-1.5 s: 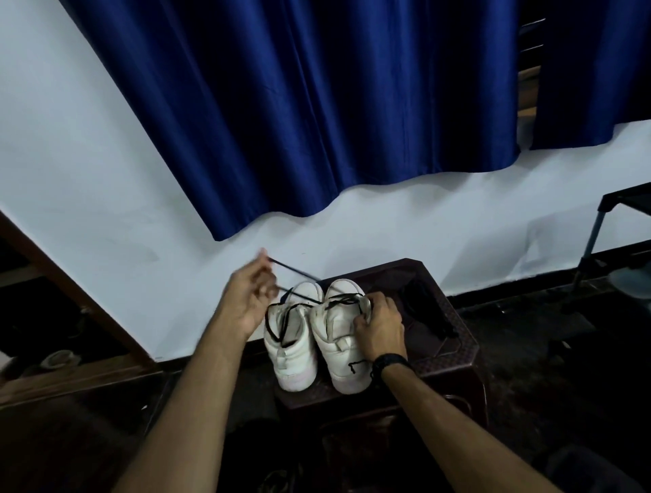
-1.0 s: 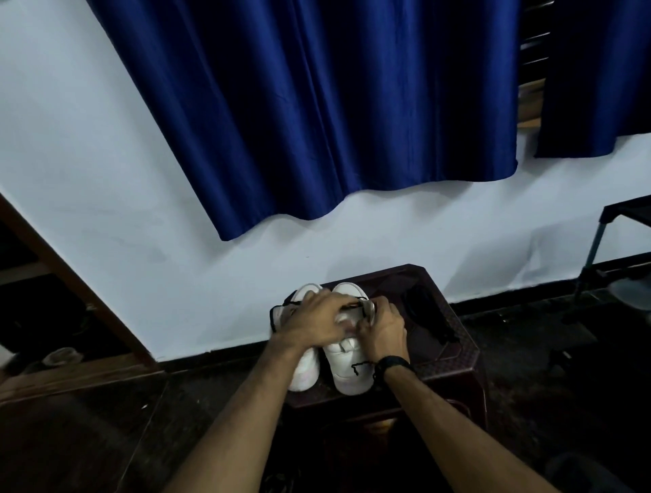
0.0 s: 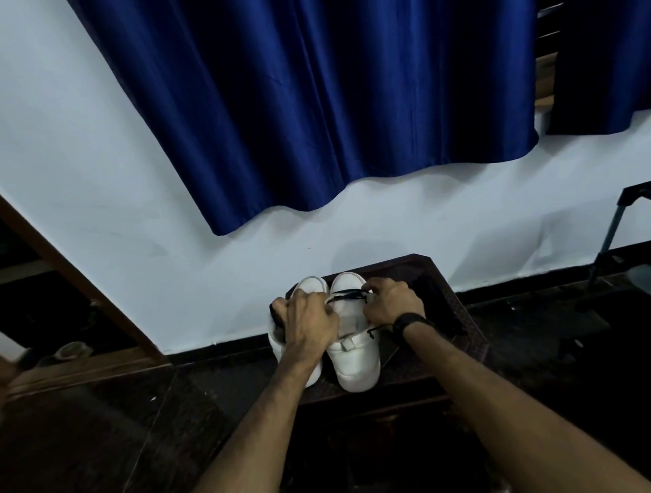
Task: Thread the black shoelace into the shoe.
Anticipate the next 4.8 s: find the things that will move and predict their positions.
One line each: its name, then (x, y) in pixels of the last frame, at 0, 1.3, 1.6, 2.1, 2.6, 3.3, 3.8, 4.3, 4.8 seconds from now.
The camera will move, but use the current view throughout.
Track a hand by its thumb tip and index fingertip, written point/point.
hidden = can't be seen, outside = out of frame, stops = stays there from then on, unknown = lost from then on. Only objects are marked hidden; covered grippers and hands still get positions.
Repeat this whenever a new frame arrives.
white sneaker with black lacing: (353, 333) (367, 306) (365, 306) (358, 308) (362, 307) (369, 307) (365, 307) (358, 308) (357, 307)
black shoelace: (347, 295) (368, 288) (364, 292) (358, 297) (362, 294) (370, 294) (366, 296) (359, 299) (358, 297)
left hand: (323, 308)/(325, 309) (344, 309)/(321, 299) (339, 312)/(335, 290) (336, 313)/(316, 310) (341, 319)/(323, 349) (342, 323)/(335, 301) (335, 325)/(329, 322) (330, 330)/(327, 321) (329, 327)/(327, 321)
right hand: (367, 303)/(361, 284) (394, 316)/(395, 316) (391, 323)/(382, 299) (390, 323)/(387, 301) (393, 321)/(396, 320) (392, 322)/(401, 312) (393, 323)/(396, 304) (389, 329)/(387, 311) (388, 328)/(385, 306)

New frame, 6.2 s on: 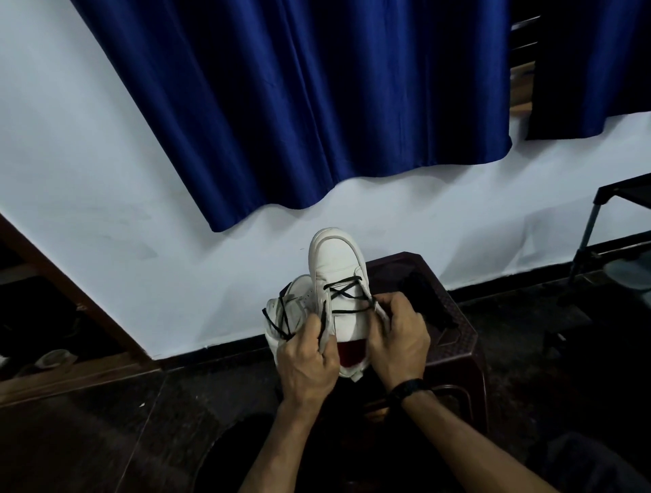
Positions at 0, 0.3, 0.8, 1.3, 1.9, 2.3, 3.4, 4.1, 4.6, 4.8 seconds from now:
white sneaker with black lacing: (343, 303) (342, 301) (366, 298) (359, 298) (353, 297) (346, 304) (338, 315) (338, 315) (343, 316) (351, 314)
black shoelace: (345, 292) (346, 292) (374, 290) (362, 290) (354, 282) (345, 278) (312, 275) (330, 284) (346, 277) (353, 278)
left hand: (329, 328)/(323, 317) (325, 329)/(320, 319) (346, 320)/(340, 327) (336, 325)/(333, 329) (333, 315)/(326, 312) (327, 280)/(312, 295) (271, 262)/(265, 267) (329, 267)/(341, 267) (334, 264)/(334, 272) (336, 273)/(336, 278)
right hand: (375, 313)/(375, 303) (376, 301)/(378, 303) (401, 301)/(399, 298) (388, 302)/(393, 296) (377, 295)/(383, 290) (368, 284)/(376, 287) (343, 269)/(338, 288) (341, 278)/(338, 278) (356, 282)/(358, 285) (369, 290)/(365, 289)

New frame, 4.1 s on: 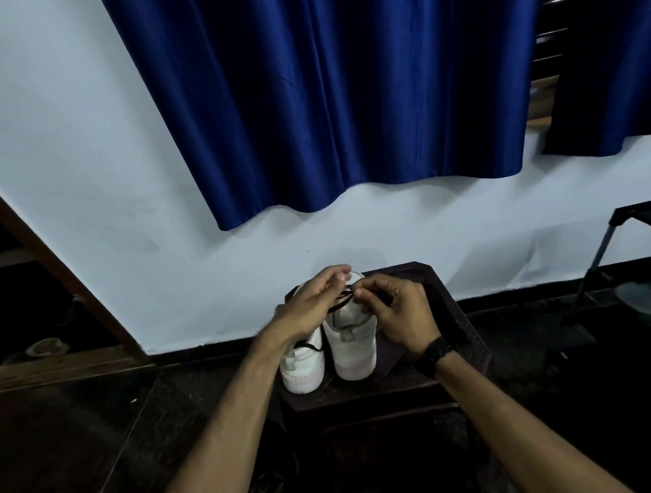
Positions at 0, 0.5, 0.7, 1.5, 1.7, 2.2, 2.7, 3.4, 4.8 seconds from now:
white sneaker with black lacing: (352, 328) (354, 328) (362, 326) stops
black shoelace: (344, 295) (359, 287) (365, 288) (376, 292) (377, 292) (374, 294) (376, 295) (368, 291) (370, 290)
left hand: (344, 277)/(355, 277) (347, 273)/(346, 281) (348, 282)/(348, 287) (371, 284)/(366, 286) (371, 284)/(365, 286) (373, 285)/(366, 290) (375, 288)/(368, 294) (369, 283)/(357, 301) (370, 288)/(368, 290)
right hand: (357, 290)/(353, 289) (369, 292)/(370, 296) (380, 302)/(376, 300) (383, 314)/(377, 303) (378, 312)/(376, 301) (379, 305)/(378, 297) (381, 302)/(379, 297) (375, 292)/(375, 299) (381, 289)/(374, 296)

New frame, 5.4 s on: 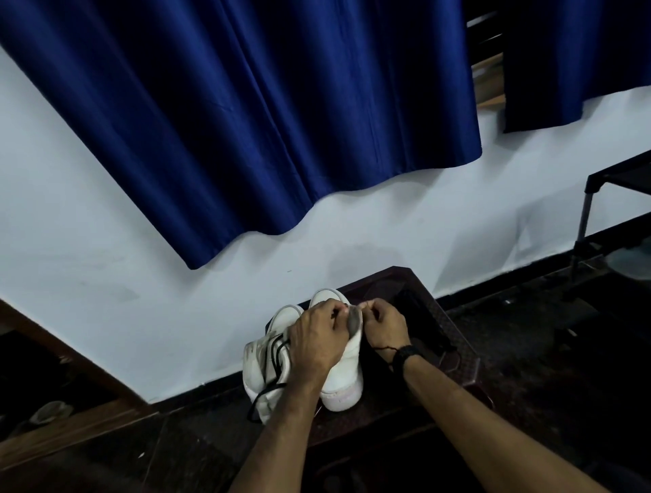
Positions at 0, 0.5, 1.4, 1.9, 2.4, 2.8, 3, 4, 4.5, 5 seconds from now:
white sneaker with black lacing: (344, 353) (346, 352) (343, 347) (342, 348) (344, 346) (333, 370) (333, 370) (335, 350) (358, 384) (353, 385)
black shoelace: (357, 307) (373, 294) (334, 316) (333, 310) (354, 301) (354, 300) (331, 325) (333, 308) (340, 332) (339, 338)
white sneaker without laces: (270, 361) (270, 361) (270, 361) (270, 361) (270, 361) (270, 361) (270, 361) (270, 361) (270, 373) (274, 373)
left hand: (343, 305)/(341, 307) (344, 317)/(334, 306) (318, 335)/(309, 321) (316, 338)/(309, 320) (317, 331)/(305, 310) (342, 302)/(359, 322) (314, 325)/(314, 344) (310, 320)/(304, 327) (310, 339)/(311, 351) (305, 347)/(318, 345)
right hand: (363, 307)/(358, 311) (432, 272)/(433, 270) (423, 330)/(447, 357) (359, 326)/(364, 323) (360, 264)/(347, 273) (358, 264)/(342, 260) (365, 287)/(351, 295) (353, 311)/(352, 300) (350, 320)/(353, 317) (350, 324)/(351, 326)

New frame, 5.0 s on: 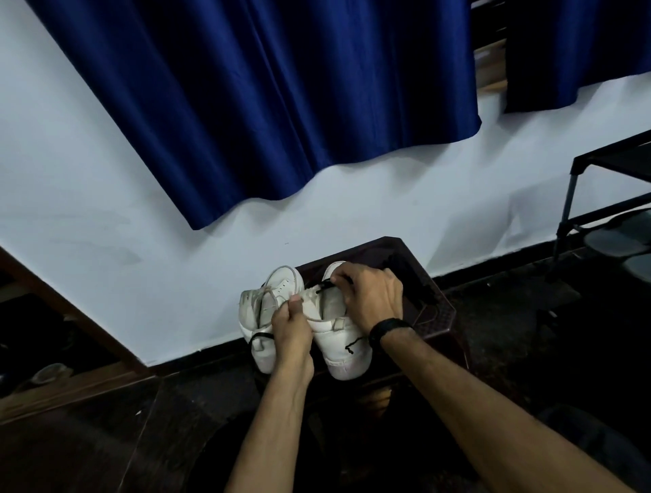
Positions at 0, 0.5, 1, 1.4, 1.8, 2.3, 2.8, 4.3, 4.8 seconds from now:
black shoelace: (328, 285) (321, 288) (317, 293) (311, 294) (308, 296) (300, 295) (304, 289) (301, 296) (325, 284)
white sneaker without laces: (267, 315) (263, 317) (260, 317) (260, 317) (260, 317) (260, 317) (252, 316) (264, 320) (259, 321)
left hand: (296, 295)/(308, 295) (296, 299)/(307, 296) (301, 299)/(309, 294) (300, 298)/(312, 295) (314, 300)/(313, 296) (304, 301)/(308, 296) (312, 292)/(314, 291) (245, 312)/(234, 317) (305, 295)/(316, 297)
right hand: (338, 272)/(339, 275) (320, 280)/(323, 284) (325, 293)/(329, 295) (315, 289)/(326, 297) (323, 290)/(331, 299) (323, 293)/(330, 297) (322, 295)/(330, 297) (346, 293)/(342, 280) (350, 295)/(345, 281)

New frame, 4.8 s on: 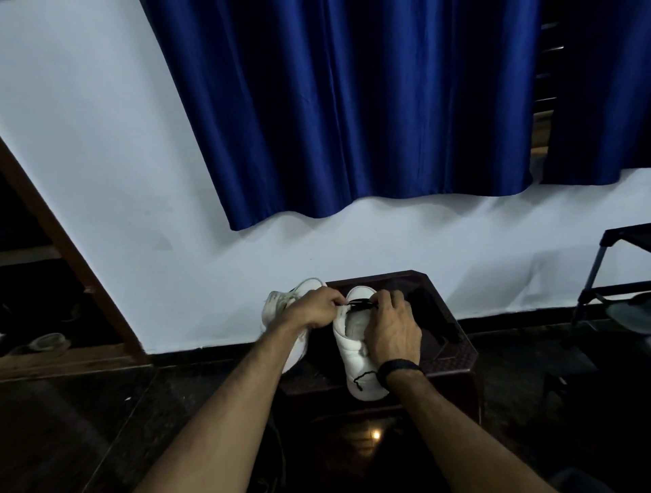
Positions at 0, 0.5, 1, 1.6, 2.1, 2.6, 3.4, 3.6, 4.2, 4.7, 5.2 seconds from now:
white sneaker with black lacing: (359, 344) (358, 343) (366, 348) (366, 348) (374, 346) stops
black shoelace: (355, 303) (328, 282) (334, 254) (370, 296) (380, 304) (386, 306) stops
left hand: (335, 310)/(344, 314) (322, 241)/(314, 254) (321, 221)/(331, 224) (377, 267)/(366, 295) (366, 301)/(367, 302) (381, 296)/(377, 302) (370, 298)/(369, 304) (371, 298)/(370, 303) (381, 310)/(379, 315) (378, 311)/(375, 317) (381, 302)/(377, 303)
right hand: (379, 317)/(376, 303) (375, 314)/(376, 295) (352, 242)/(342, 269) (380, 278)/(381, 277) (390, 305)/(389, 312) (399, 316)/(393, 319) (392, 303)/(395, 319) (393, 303)/(395, 318) (395, 313)/(393, 309) (393, 313)/(389, 306) (391, 313)/(388, 306)

